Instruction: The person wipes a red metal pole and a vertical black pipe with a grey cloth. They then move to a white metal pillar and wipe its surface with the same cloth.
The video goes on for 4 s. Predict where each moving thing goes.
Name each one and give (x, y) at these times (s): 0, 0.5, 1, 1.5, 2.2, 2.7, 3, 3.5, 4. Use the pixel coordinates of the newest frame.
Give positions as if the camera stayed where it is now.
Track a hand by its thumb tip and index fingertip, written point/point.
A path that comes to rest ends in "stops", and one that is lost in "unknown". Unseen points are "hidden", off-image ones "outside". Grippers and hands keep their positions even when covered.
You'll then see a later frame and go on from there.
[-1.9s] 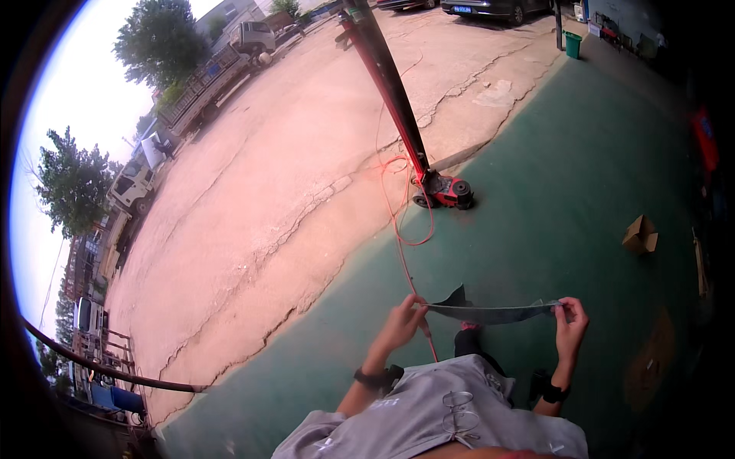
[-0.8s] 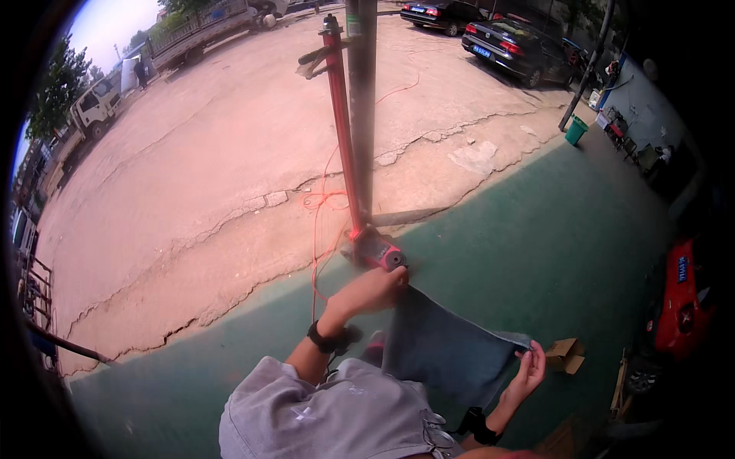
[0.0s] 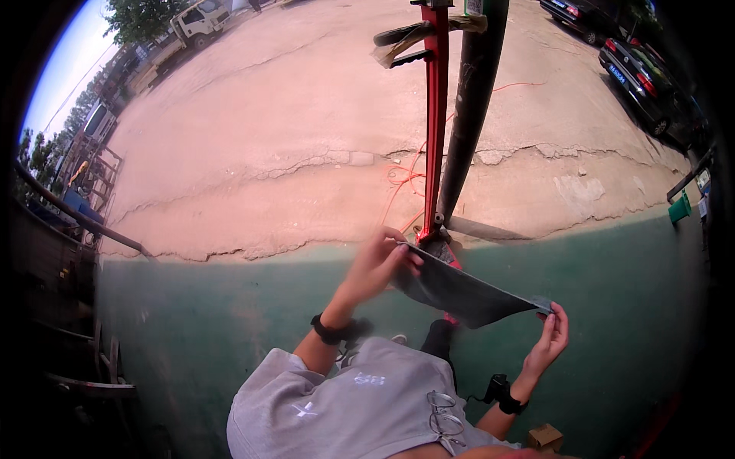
grey cloth: (465, 295) (446, 167) (410, 106) (425, 77) (445, 147) (415, 132) (422, 156) (438, 192) (408, 141)
left hand: (404, 248)/(405, 243) (364, 169)/(350, 140) (376, 68)/(363, 36) (409, 70)/(411, 51) (438, 158)/(445, 139) (405, 128)/(402, 104) (446, 104)/(450, 91) (432, 171)/(439, 181) (447, 120)/(459, 122)
right hand: (553, 314)/(553, 303) (521, 193)/(526, 164) (448, 72)/(487, 46) (444, 69)/(456, 58) (447, 146)/(462, 134) (457, 140)/(477, 130) (457, 129)/(482, 119) (439, 192)/(457, 184) (449, 116)/(476, 105)

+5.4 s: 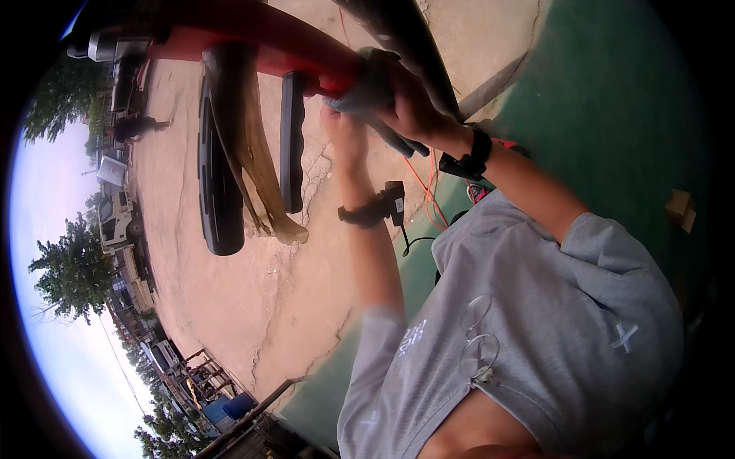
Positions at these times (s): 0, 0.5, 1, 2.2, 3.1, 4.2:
grey cloth: (370, 90) (415, 120) (384, 90) (427, 131) (429, 143) (329, 126)
left hand: (347, 88)/(351, 72) (395, 120)/(399, 112) (348, 89)/(354, 75) (405, 122)/(415, 108) (426, 153)/(421, 138) (323, 132)/(277, 148)
right hand: (365, 99)/(366, 66) (418, 129)/(422, 103) (385, 101)/(379, 55) (434, 135)/(438, 108) (434, 143)/(430, 125) (348, 148)/(335, 109)

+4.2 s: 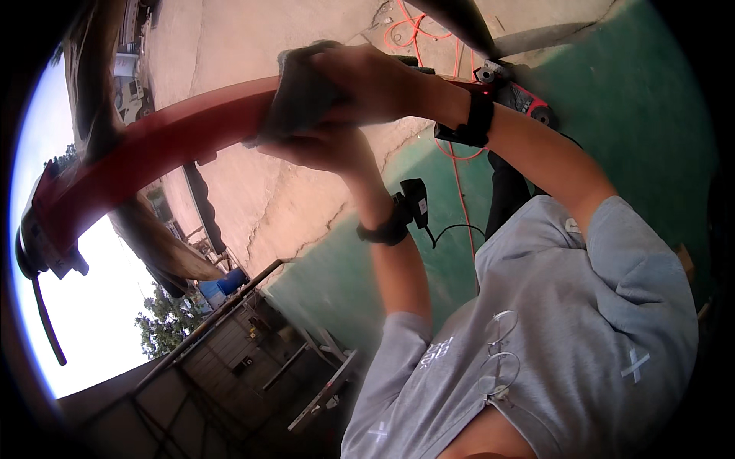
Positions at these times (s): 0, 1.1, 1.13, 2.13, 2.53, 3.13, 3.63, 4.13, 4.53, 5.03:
grey cloth: (301, 94) (414, 92) (425, 84) (517, 229) (527, 215) (681, 189) (694, 176) hidden outside outside
left hand: (290, 109)/(250, 113) (413, 97)/(406, 86) (416, 99)/(410, 87) (503, 229)/(505, 218) (525, 246)/(514, 232) (628, 180)/(626, 173) (633, 124)/(628, 122) outside outside outside
right hand: (319, 117)/(310, 73) (414, 102)/(420, 84) (420, 100)/(424, 84) (527, 207)/(515, 194) (555, 182)/(550, 174) unknown

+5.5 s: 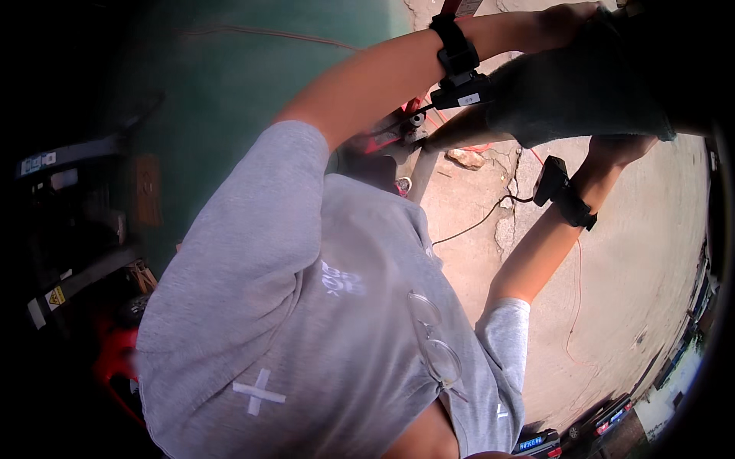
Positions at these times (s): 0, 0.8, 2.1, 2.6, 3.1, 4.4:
grey cloth: (580, 92) (575, 61) (580, 137) (542, 123) (529, 121) (560, 114)
left hand: (605, 22)/(618, 36) (593, 16)/(605, 28) (592, 68)/(597, 89) (563, 71)/(568, 89) (550, 66)/(559, 81) (573, 37)/(583, 30)
right hand: (657, 117)/(646, 84) (639, 95)/(630, 63) (610, 156)/(624, 141) (589, 143)/(598, 136) (588, 136)/(585, 123) (668, 168)/(664, 125)

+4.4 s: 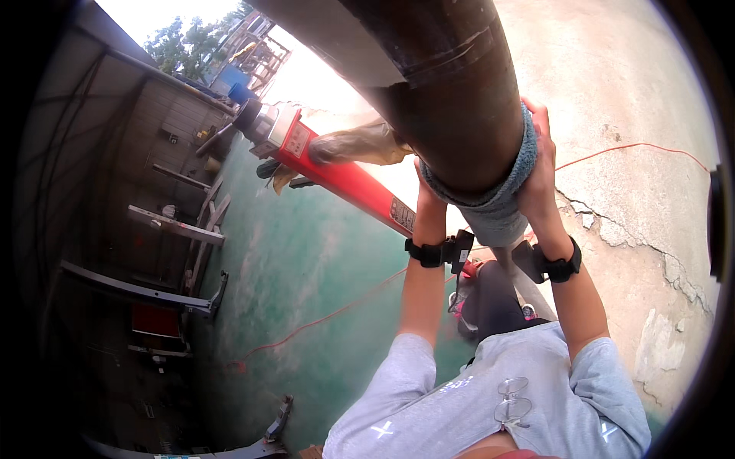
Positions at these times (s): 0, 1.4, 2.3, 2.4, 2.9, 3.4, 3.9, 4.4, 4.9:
grey cloth: (494, 207) (499, 215) (502, 228) (508, 231) (506, 219) (500, 205) (484, 221) (487, 235) (504, 255)
left hand: (442, 145)/(438, 128) (453, 188)/(464, 176) (481, 216)/(451, 205) (487, 216)/(467, 206) (441, 181)/(453, 168) (454, 186)/(424, 173) (472, 215)/(448, 193) (444, 245)/(441, 234) (456, 265)/(462, 265)
right hand: (538, 123)/(506, 102) (520, 173)/(505, 166) (505, 197)/(499, 181) (511, 206)/(506, 195) (532, 137)/(499, 134) (512, 160)/(497, 146) (514, 192)/(495, 179) (518, 232)/(511, 215) (514, 252)/(514, 242)

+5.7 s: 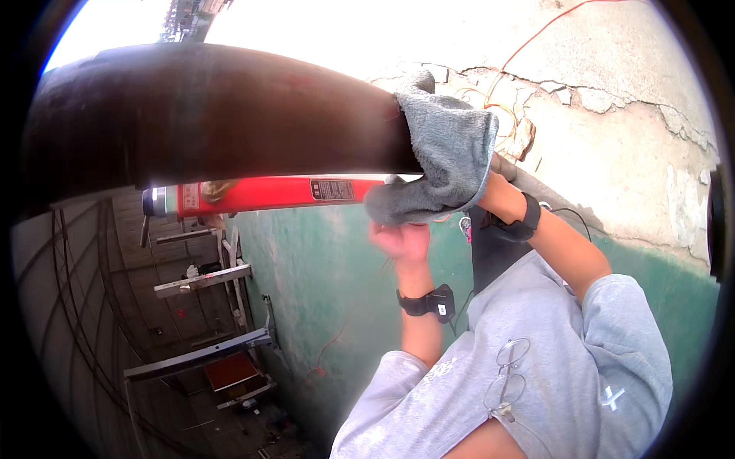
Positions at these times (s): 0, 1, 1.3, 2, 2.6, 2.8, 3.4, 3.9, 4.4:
grey cloth: (442, 155) hidden hidden hidden hidden (116, 36) (278, 183) (306, 141) (305, 136)

